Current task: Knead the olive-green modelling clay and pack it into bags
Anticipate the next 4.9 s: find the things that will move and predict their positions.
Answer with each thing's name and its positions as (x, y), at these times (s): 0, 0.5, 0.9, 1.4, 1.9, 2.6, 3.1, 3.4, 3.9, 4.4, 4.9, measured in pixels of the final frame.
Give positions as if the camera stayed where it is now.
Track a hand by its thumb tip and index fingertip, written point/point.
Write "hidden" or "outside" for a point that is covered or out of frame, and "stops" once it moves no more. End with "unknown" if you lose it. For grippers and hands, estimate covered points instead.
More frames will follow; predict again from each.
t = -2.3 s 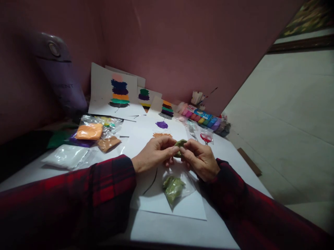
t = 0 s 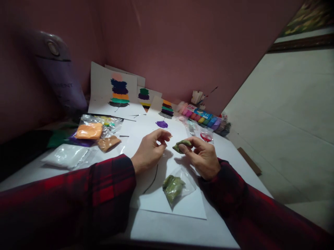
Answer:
lump of olive-green clay: (181, 147) (179, 149) (181, 148) (182, 147) (191, 139) (195, 136) (186, 145) (184, 144) (181, 140) (184, 142) (181, 143)
left hand: (166, 146)/(172, 139) (167, 146)/(172, 139) (166, 147)/(171, 140) (166, 148)/(172, 144) (169, 155)/(177, 154) (166, 156)/(178, 153) (178, 154)/(181, 144) (178, 151)/(181, 145) (174, 149)/(177, 145) (182, 146)/(179, 145) (183, 149)/(178, 147)
right hand: (179, 145)/(180, 147) (178, 149)/(179, 152) (179, 146)/(180, 148) (182, 144)/(183, 148) (189, 135)/(189, 139) (195, 131)/(195, 135) (185, 142)/(185, 144) (184, 147)/(184, 142) (178, 149)/(180, 138) (179, 150)/(181, 136) (181, 148)/(181, 145)

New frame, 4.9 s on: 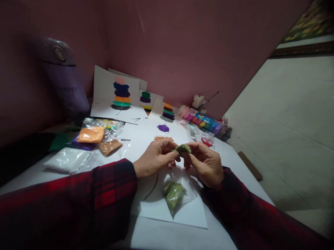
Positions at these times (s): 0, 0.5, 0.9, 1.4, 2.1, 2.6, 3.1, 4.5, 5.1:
left hand: (185, 155)/(179, 152) (185, 161)/(183, 146) (183, 160)/(183, 149) (183, 160)/(187, 149) (185, 159)/(183, 149) (185, 154)/(182, 151) (183, 156)/(180, 155) (184, 152)/(181, 150) (184, 157)/(181, 153)
right hand: (182, 154)/(183, 151) (187, 152)/(188, 139) (180, 161)/(182, 140) (182, 162)/(180, 148) (182, 162)/(180, 147) (181, 158)/(182, 146) (181, 159)/(181, 151) (183, 155)/(182, 150) (182, 158)/(181, 155)

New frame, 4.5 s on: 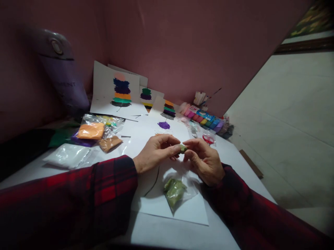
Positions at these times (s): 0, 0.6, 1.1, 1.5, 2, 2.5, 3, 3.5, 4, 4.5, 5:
left hand: (185, 148)/(182, 147) (185, 154)/(181, 150) (184, 154)/(184, 148) (186, 157)/(185, 146) (187, 160)/(182, 155) (187, 156)/(181, 156) (191, 155)/(189, 149) (187, 155)/(182, 155) (186, 154)/(180, 158) (186, 150)/(183, 156) (183, 149)/(183, 150)

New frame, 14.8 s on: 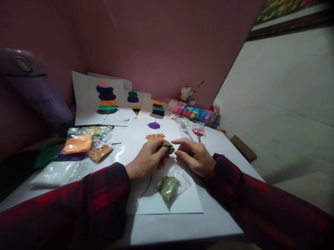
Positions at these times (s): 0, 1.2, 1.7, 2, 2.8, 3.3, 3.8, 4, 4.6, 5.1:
lump of olive-green clay: (168, 148) (162, 140) (161, 141) (165, 140) (160, 140) (159, 139) (159, 139) (160, 137) (164, 141) (165, 144)
left hand: (170, 148)/(171, 153) (163, 141)/(164, 142) (164, 140)/(165, 145) (165, 140)/(165, 142) (166, 136)/(166, 142) (163, 138)/(160, 137) (165, 138)/(160, 138) (163, 132)/(161, 133) (171, 141)/(164, 140) (172, 151)/(171, 140)
right hand: (177, 152)/(171, 145) (164, 142)/(162, 138) (164, 140)/(161, 139) (171, 134)/(163, 138) (158, 146)/(161, 140) (159, 145)/(160, 144) (163, 141)/(161, 144) (165, 137)/(161, 139) (168, 136)/(160, 133) (173, 135)/(164, 133)

